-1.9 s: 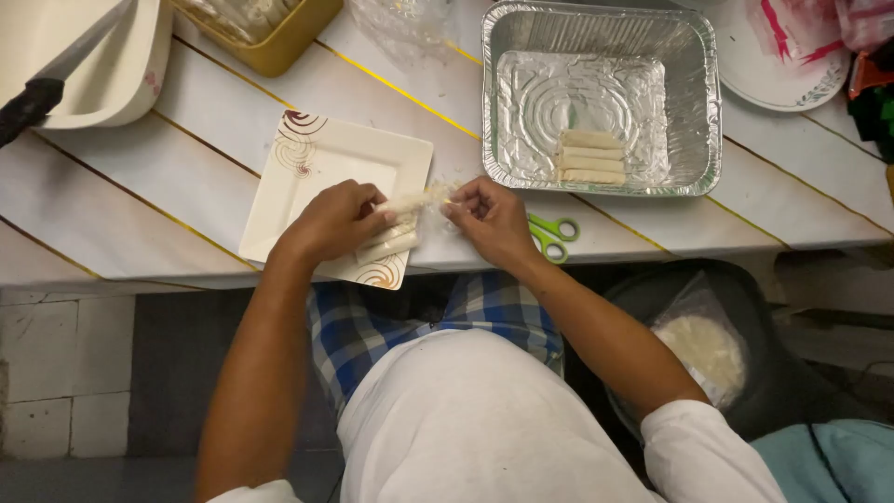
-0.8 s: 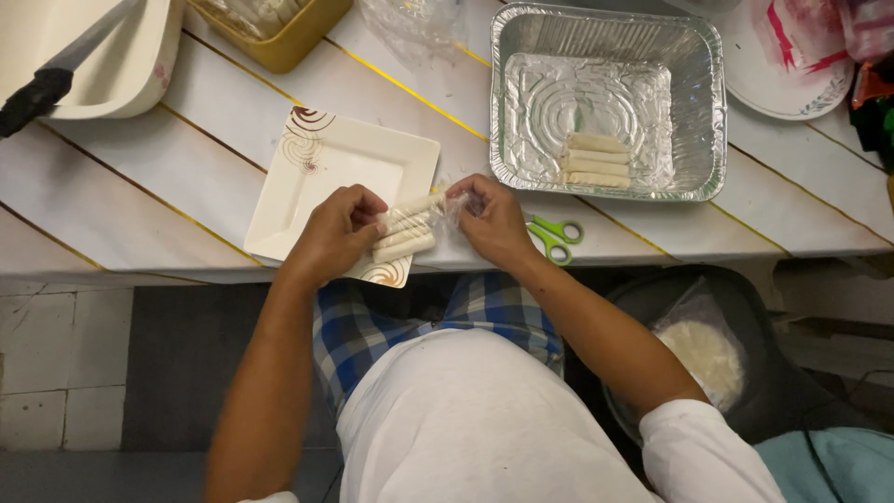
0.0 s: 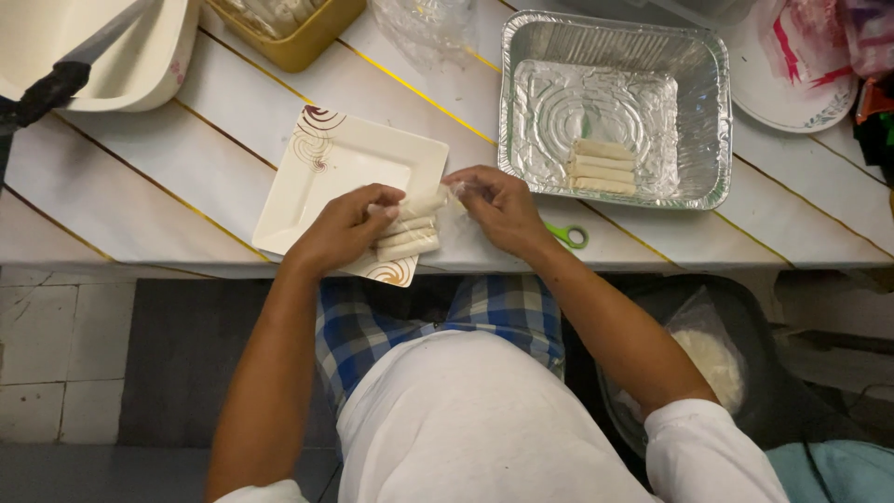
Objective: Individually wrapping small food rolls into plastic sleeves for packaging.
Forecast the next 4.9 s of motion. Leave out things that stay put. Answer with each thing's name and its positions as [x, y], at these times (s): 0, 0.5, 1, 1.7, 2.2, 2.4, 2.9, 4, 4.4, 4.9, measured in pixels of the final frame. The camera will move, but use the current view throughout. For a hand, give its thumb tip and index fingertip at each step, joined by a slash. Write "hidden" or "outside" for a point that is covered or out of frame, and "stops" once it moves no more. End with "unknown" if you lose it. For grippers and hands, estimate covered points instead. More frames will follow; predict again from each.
clear plastic sleeve of food rolls: [413, 224] [415, 224] [413, 218] [407, 223] [408, 229] [407, 229] [400, 233] [388, 246] [391, 236] [391, 222]
left hand: [391, 211]/[402, 197] [425, 221]/[418, 196] [420, 207]/[419, 203] [401, 216]/[397, 203] [409, 220]/[400, 210] [403, 220]/[395, 211] [396, 218]/[398, 196] [389, 202]/[391, 201] [383, 186]/[386, 189] [377, 182]/[378, 188]
right hand: [458, 187]/[444, 180] [439, 179]/[427, 171] [431, 158]/[428, 137] [428, 166]/[439, 143] [410, 217]/[429, 188] [412, 197]/[421, 193] [404, 200]/[410, 202] [398, 227]/[401, 224] [407, 213]/[413, 218] [405, 208]/[407, 207]

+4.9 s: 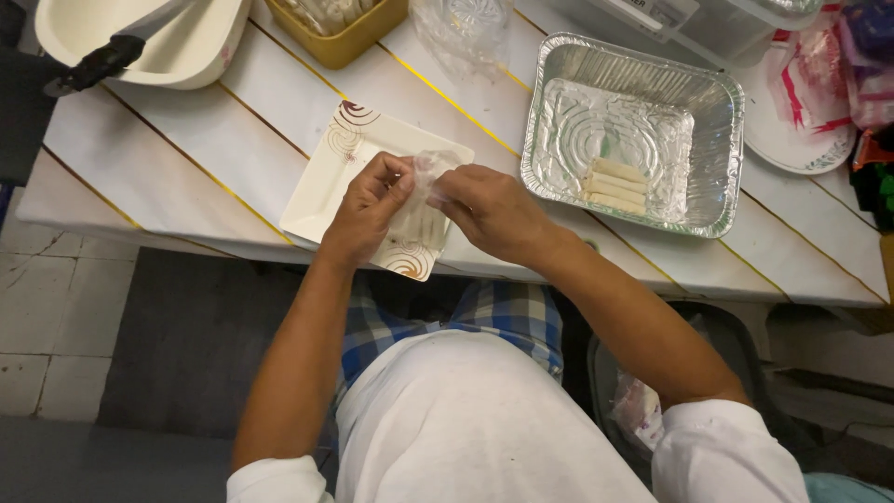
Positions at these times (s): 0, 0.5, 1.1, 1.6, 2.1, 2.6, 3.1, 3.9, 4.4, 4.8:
clear plastic sleeve of food rolls: [420, 214] [426, 214] [437, 226] [439, 235] [440, 236] [442, 239] [442, 237] [434, 226] stops
left hand: [411, 175]/[411, 181] [416, 185]/[417, 177] [426, 236]/[422, 181] [410, 219]/[429, 190] [429, 217]/[432, 197] [464, 199]/[461, 195] [466, 193]/[462, 191] [447, 192]/[445, 184] [427, 223]/[430, 204] [421, 224]/[423, 208]
right hand: [436, 201]/[439, 200] [444, 214]/[458, 209] [451, 198]/[449, 202] [481, 219]/[466, 197] [491, 209]/[471, 210] [477, 210]/[464, 212] [477, 215]/[465, 208] [505, 238]/[462, 198] [504, 242]/[488, 202] [478, 227]/[485, 217]

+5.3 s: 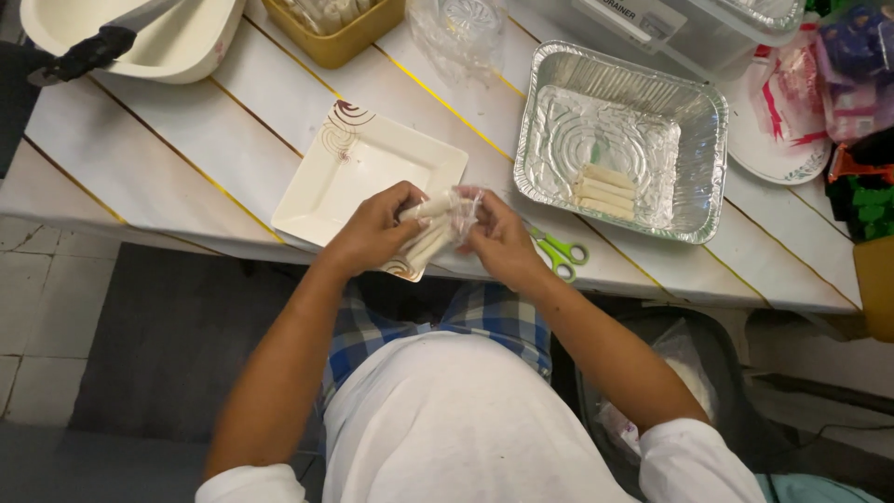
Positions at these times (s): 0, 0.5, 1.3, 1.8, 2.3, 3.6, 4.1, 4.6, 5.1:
clear plastic sleeve of food rolls: [432, 229] [420, 227] [410, 229] [403, 222] [407, 221] [409, 233] [412, 235] [437, 232] [440, 233]
left hand: [424, 223]/[427, 207] [415, 229]/[413, 199] [405, 198]/[409, 188] [378, 187]/[381, 188] [380, 195]/[381, 197] [408, 203]/[402, 191] [394, 213]/[396, 207] [405, 273]/[406, 222] [398, 256]/[400, 224]
right hand: [461, 226]/[454, 185] [455, 193]/[426, 162] [432, 185]/[412, 191] [401, 245]/[403, 193] [406, 242]/[410, 202] [412, 232]/[408, 212] [420, 223]/[414, 200] [444, 219]/[437, 191] [446, 230]/[442, 198]

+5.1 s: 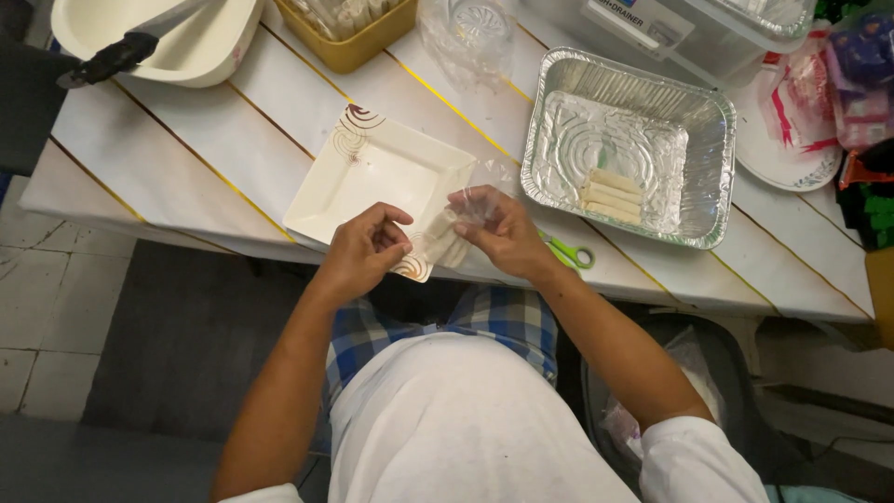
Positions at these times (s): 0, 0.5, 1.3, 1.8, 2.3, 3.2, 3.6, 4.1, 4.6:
clear plastic sleeve of food rolls: [448, 232] [447, 232] [425, 234] [428, 230] [424, 232] [422, 213] stops
left hand: [407, 254]/[410, 223] [412, 253]/[409, 224] [382, 236]/[382, 220] [377, 235]/[381, 228] [399, 241]/[396, 219] [407, 186]/[404, 179] [423, 183]/[420, 183] [415, 178]/[415, 179] [419, 184]/[416, 183]
right hand: [455, 229]/[452, 197] [453, 217]/[456, 186] [440, 212]/[437, 208] [451, 201]/[448, 200] [431, 207]/[430, 208] [427, 187]/[424, 191] [422, 202]/[414, 206] [417, 219]/[417, 210] [416, 214]/[414, 212]

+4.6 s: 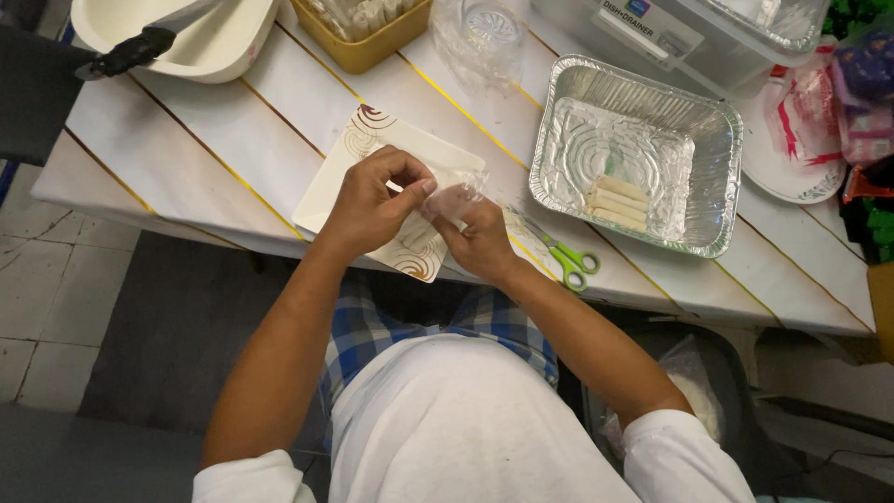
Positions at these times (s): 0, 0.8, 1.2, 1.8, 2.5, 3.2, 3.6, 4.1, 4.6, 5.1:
left hand: [431, 183]/[428, 182] [416, 173]/[411, 150] [390, 215]/[388, 189] [385, 198]/[387, 197] [417, 252]/[415, 209] [398, 220]/[399, 186] [399, 214]/[400, 189] [409, 188]/[410, 160] [482, 275]/[460, 247] [479, 274]/[472, 256]
right hand: [427, 214]/[425, 211] [422, 190]/[418, 195] [441, 188]/[431, 192] [448, 194]/[433, 198] [455, 192]/[437, 190] [452, 198]/[434, 196] [454, 219]/[445, 214] [484, 240]/[470, 232] [492, 261]/[470, 242] [508, 288]/[492, 261]

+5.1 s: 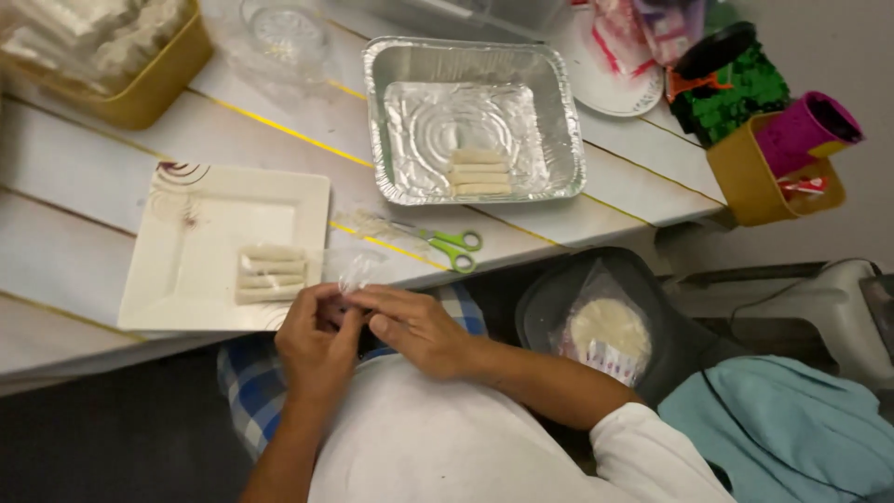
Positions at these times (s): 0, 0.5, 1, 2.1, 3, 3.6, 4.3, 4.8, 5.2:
small pale food roll: [479, 156] [479, 156] [479, 156] [477, 158] [402, 275] [383, 273] [344, 271] [341, 268] [334, 272]
left hand: [355, 305]/[339, 291] [352, 303]/[352, 302] [339, 303]/[339, 304] [340, 301]/[338, 302] [337, 290]/[336, 294] [359, 296]/[355, 298] stops
right hand: [374, 319]/[351, 295] [378, 317]/[356, 305] [480, 179]/[481, 153] [479, 162]/[479, 148] [404, 287]/[398, 270] [378, 279]/[376, 265] [357, 279]/[361, 267] [362, 273]/[365, 262] [360, 278]/[357, 260]

